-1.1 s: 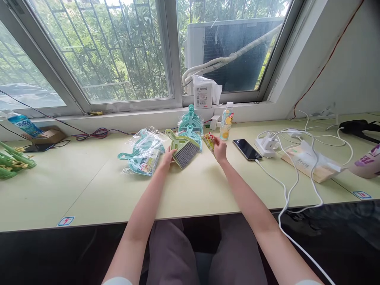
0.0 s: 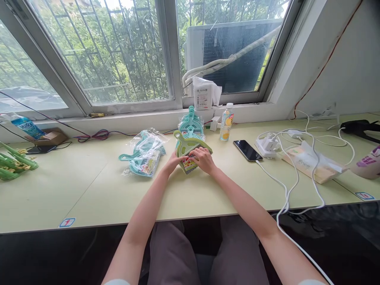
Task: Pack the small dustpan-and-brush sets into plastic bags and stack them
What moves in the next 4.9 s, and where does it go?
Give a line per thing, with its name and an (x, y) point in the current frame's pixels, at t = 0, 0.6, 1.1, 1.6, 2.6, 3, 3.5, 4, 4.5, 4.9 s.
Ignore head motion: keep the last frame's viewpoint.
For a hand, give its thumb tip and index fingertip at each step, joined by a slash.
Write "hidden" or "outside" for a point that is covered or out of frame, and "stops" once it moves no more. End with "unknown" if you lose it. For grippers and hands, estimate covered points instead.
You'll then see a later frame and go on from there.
colorful label card: (189, 162) (191, 152) (193, 152) (192, 151) (195, 149) stops
clear plastic bag: (151, 143) (151, 143) (151, 143) (151, 143) (151, 142) (154, 143) (156, 143) (159, 143) (159, 141) (161, 144)
left hand: (189, 158)/(187, 148) (184, 151)/(179, 143) (185, 151)/(179, 142) (184, 153)/(180, 143) (160, 150)/(152, 144) (161, 153)/(161, 148) (161, 152)/(166, 151) (168, 150)/(169, 150) (164, 156)/(169, 151) (164, 155)/(172, 149)
right hand: (190, 158)/(190, 156) (197, 147)/(203, 141) (191, 153)/(188, 153) (191, 154)/(189, 153) (193, 154)/(194, 149) stops

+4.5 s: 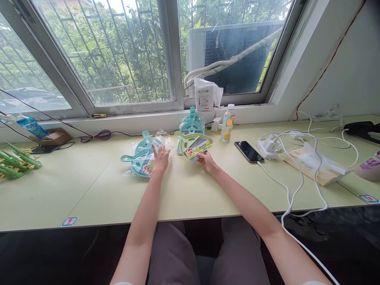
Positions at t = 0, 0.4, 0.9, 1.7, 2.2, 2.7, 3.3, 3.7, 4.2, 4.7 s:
green dustpan and brush set: (194, 145) (192, 146) (187, 148) (185, 151) (192, 145) (189, 146) (187, 147) (191, 144) (195, 140) (194, 142)
colorful label card: (199, 148) (197, 149) (194, 152) (191, 156) (196, 148) (195, 150) (194, 151) (196, 149) (201, 147) (198, 149)
clear plastic bag: (161, 142) (163, 144) (161, 142) (166, 136) (169, 129) (175, 131) (171, 130) (182, 133) (187, 133) (186, 133)
left hand: (165, 156)/(171, 152) (165, 155)/(174, 150) (161, 153)/(164, 145) (163, 153)/(167, 141) (167, 151)/(173, 137) (174, 149)/(172, 137) (172, 143)/(166, 137) (183, 148)/(186, 145) (191, 152)/(190, 145) (192, 153)/(182, 145)
right hand: (197, 153)/(198, 150) (196, 153)/(198, 150) (193, 156)/(193, 151) (191, 159)/(191, 154) (195, 153)/(196, 148) (193, 155)/(193, 151) (193, 156)/(191, 151) (195, 153)/(195, 150) (198, 150)/(199, 147) (197, 152)/(198, 150)

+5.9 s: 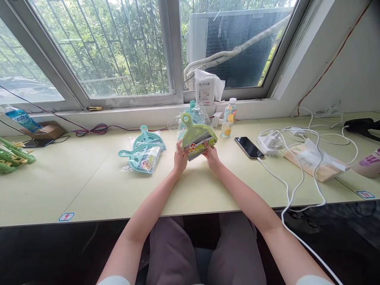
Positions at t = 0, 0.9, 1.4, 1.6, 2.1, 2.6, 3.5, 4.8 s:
left hand: (187, 147)/(183, 139) (188, 148)/(184, 138) (190, 148)/(185, 139) (185, 146)/(180, 138) (187, 146)/(181, 138) (194, 150)/(189, 144) (191, 149)/(189, 143) (190, 151)/(196, 147)
right hand: (204, 141)/(203, 142) (209, 138)/(203, 140) (208, 139)/(204, 141) (205, 139)/(200, 140) (200, 145)/(202, 143) (203, 143)/(206, 142) (200, 143)/(201, 143) (198, 146)/(199, 143)

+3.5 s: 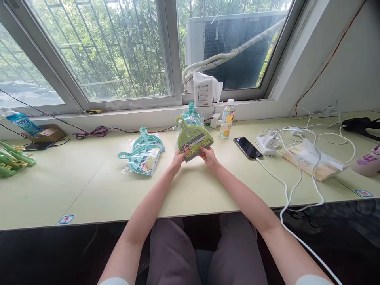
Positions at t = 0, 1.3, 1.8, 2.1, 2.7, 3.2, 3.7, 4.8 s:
green dustpan and brush set: (193, 138) (191, 137) (179, 148) (180, 146) (193, 137) (192, 137) (192, 138) (184, 141)
colorful label card: (196, 146) (194, 143) (183, 154) (185, 151) (196, 144) (194, 143) (195, 144) (186, 146)
clear plastic bag: (192, 135) (190, 135) (179, 148) (180, 148) (193, 136) (192, 136) (192, 137) (184, 141)
left hand: (190, 151)/(188, 144) (189, 152)/(195, 148) unknown
right hand: (199, 144)/(200, 144) (197, 147)/(198, 145) (189, 156)/(188, 151) (189, 154)/(189, 150) (197, 147)/(199, 144) (196, 148)/(198, 145) (197, 148)/(198, 145) (202, 149)/(195, 142)

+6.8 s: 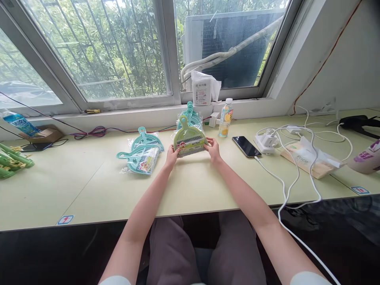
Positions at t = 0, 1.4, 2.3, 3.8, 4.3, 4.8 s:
green dustpan and brush set: (189, 138) (189, 140) (189, 140) hidden (199, 142) (216, 138)
colorful label card: (191, 144) (190, 147) (189, 148) hidden (198, 149) (216, 143)
clear plastic bag: (189, 137) (189, 140) (189, 140) hidden (199, 142) (216, 137)
right hand: (203, 143)/(206, 140) (197, 148)/(201, 137) (196, 148)/(201, 137) unknown

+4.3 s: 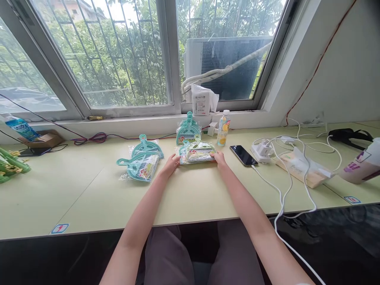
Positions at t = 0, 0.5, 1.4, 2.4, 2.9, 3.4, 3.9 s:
green dustpan and brush set: (198, 150) (215, 146) (214, 150) (217, 152) stops
colorful label card: (198, 157) (215, 151) (213, 155) (219, 156) stops
clear plastic bag: (198, 150) (215, 145) (214, 149) (217, 151) stops
bagged teal dustpan and brush set: (186, 151) (191, 155) (181, 147) (190, 144) (187, 142) (189, 149) (190, 149)
left hand: (180, 156)/(178, 153) (180, 159)/(181, 157) (169, 152)/(166, 149) (183, 158)/(177, 149) (182, 156)/(177, 149) (186, 165)/(186, 158) (173, 152)/(175, 152)
right hand: (209, 151)/(209, 149) (225, 150)/(227, 146) (224, 154)/(225, 151) (189, 160)/(188, 162) (193, 153)/(194, 155) (196, 153)/(199, 151) (197, 153)/(201, 151)

